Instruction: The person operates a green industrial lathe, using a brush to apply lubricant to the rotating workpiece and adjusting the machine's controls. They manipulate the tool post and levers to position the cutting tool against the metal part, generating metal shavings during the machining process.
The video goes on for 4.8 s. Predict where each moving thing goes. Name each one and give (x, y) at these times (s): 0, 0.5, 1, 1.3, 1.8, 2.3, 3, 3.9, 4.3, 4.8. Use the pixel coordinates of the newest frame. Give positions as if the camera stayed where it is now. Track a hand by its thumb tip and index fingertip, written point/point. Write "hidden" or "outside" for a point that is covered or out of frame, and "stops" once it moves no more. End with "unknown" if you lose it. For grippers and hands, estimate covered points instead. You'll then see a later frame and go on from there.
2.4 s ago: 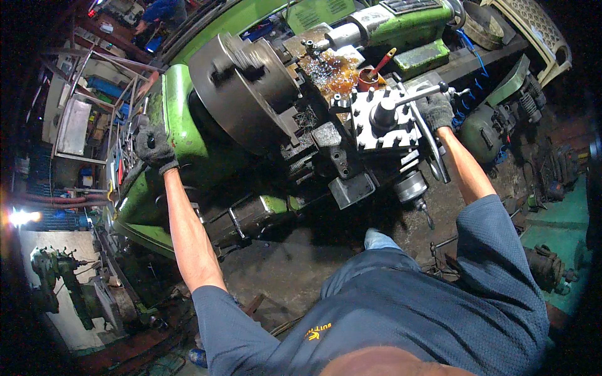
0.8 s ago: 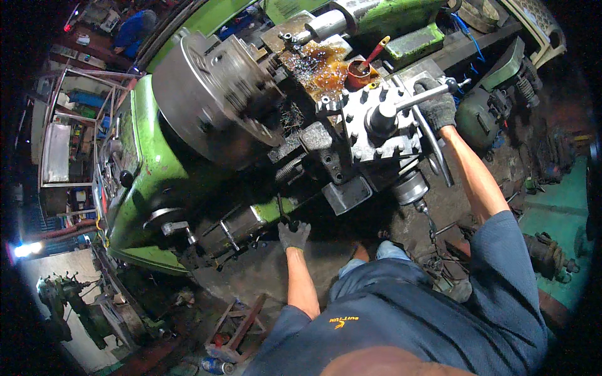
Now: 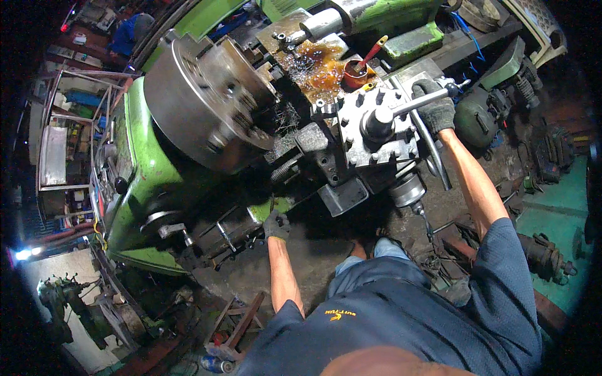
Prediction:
bent metal control lever: (273, 204) (272, 203) (283, 213) (288, 216) (289, 214) (291, 220) stops
gear lever with black knob: (121, 185) (121, 185) (121, 185) (121, 185) (121, 185) (121, 185) (115, 173) (119, 156) (117, 161) (117, 156)
left hand: (274, 208)/(276, 212) (275, 207)/(278, 213) (299, 227)/(299, 228) (309, 224)/(308, 226) (305, 226)/(300, 226) (214, 224)/(212, 220) (120, 151)/(122, 161) (138, 150)/(122, 151) (135, 148)/(125, 154) (135, 145)/(126, 149)

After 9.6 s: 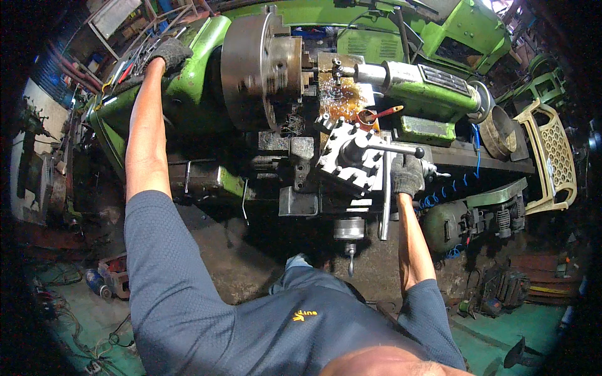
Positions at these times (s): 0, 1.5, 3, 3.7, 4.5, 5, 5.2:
left hand: (189, 53)/(180, 55) (205, 86)/(199, 78) (426, 151)/(411, 160) (415, 171)/(408, 169) (407, 186)/(400, 183) (398, 201)/(390, 199) (397, 200)/(389, 198)
right hand: (400, 156)/(404, 157) (400, 159)/(403, 159) (482, 93)/(486, 93) (485, 98)/(488, 98) (485, 97)/(489, 98) (484, 96)/(488, 97) (486, 93)/(491, 92)

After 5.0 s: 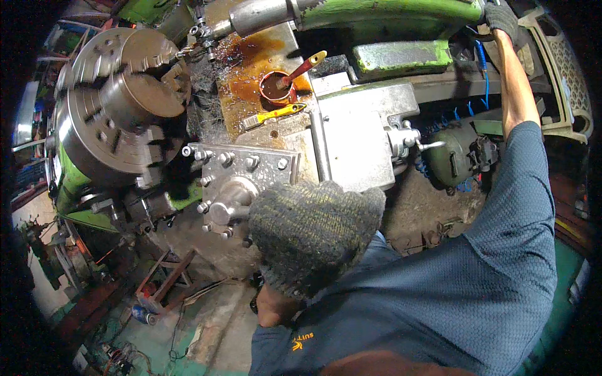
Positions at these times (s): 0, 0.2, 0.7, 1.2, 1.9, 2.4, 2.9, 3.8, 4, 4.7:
blue air blow gun: (481, 54) (481, 54) (481, 54) (481, 54) (518, 83) (509, 57) (307, 16) (288, 9) (291, 9) (232, 22)
tailstock handwheel: (485, 14) (495, 11) (495, 9) (498, 14) stops
left hand: (332, 257)/(321, 251) (332, 253)/(319, 249) (342, 215)/(328, 211) (338, 184)/(327, 193) (341, 184)/(330, 178) (346, 160)/(325, 172) (342, 148)/(330, 158) (340, 152)/(328, 163) stops
right hand: (489, 0)/(494, 2) outside (495, 1)/(505, 4) (487, 39)/(496, 36) (497, 78)/(497, 79) (498, 66)/(477, 42) (321, 34)/(312, 7) (301, 30)/(300, 5) (308, 29)/(307, 4) (249, 38)/(261, 25)

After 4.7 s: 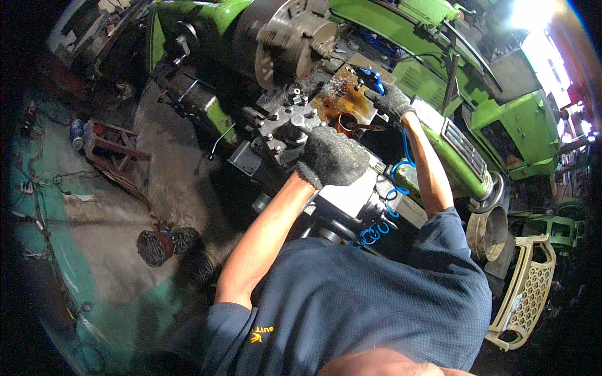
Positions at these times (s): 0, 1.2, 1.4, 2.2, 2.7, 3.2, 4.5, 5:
blue air blow gun: (373, 79) (376, 82) (370, 80) (462, 247) (458, 216) (455, 211) (453, 220) (453, 220)
left hand: (362, 160)/(352, 160) (364, 158)/(351, 159) (365, 157)/(352, 158) (353, 162)/(348, 157) (340, 166)/(340, 157) (346, 164)/(343, 157) (368, 181)/(366, 177) (368, 184)/(364, 180)
right hand: (369, 93)/(376, 94) (369, 94)/(375, 100) (366, 92)/(372, 97) (451, 238)/(447, 241) (452, 215)/(453, 224) (447, 213)/(456, 222) (361, 133)/(363, 127) (388, 130)/(393, 124)

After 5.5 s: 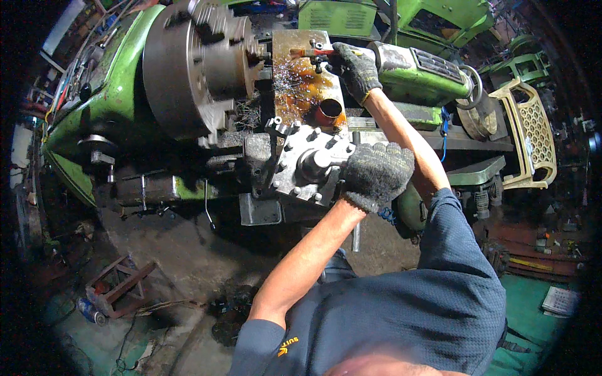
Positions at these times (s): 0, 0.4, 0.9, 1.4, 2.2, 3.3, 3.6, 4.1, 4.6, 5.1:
red-handled brush: (322, 53) (343, 64) (353, 106) stops
bent metal control lever: (207, 207) (207, 207) (210, 204) (196, 189) (199, 192) (199, 192) (199, 192) (199, 192) hidden hidden
green lathe tailstock: (425, 73) (425, 73) (425, 73) (425, 73) (400, 85) (412, 81) (412, 77) (399, 77) (422, 74) (422, 74)
left hand: (404, 167)/(398, 164) (376, 194)/(377, 171) (225, 218)/(214, 220) (199, 203)/(199, 204) (330, 175)/(319, 153) (326, 206)/(318, 197) (327, 208)/(320, 199) (323, 186)/(319, 176) (315, 165)/(329, 144) (316, 156)/(325, 139)
right hand: (333, 55)/(337, 48) (362, 62)/(361, 59) (369, 98)/(369, 99) (416, 133)/(419, 133) (433, 117)/(434, 118) (438, 128)/(438, 129) (438, 128)/(438, 130) (429, 121)/(427, 123) (436, 135)/(434, 132) (412, 255)/(411, 257)

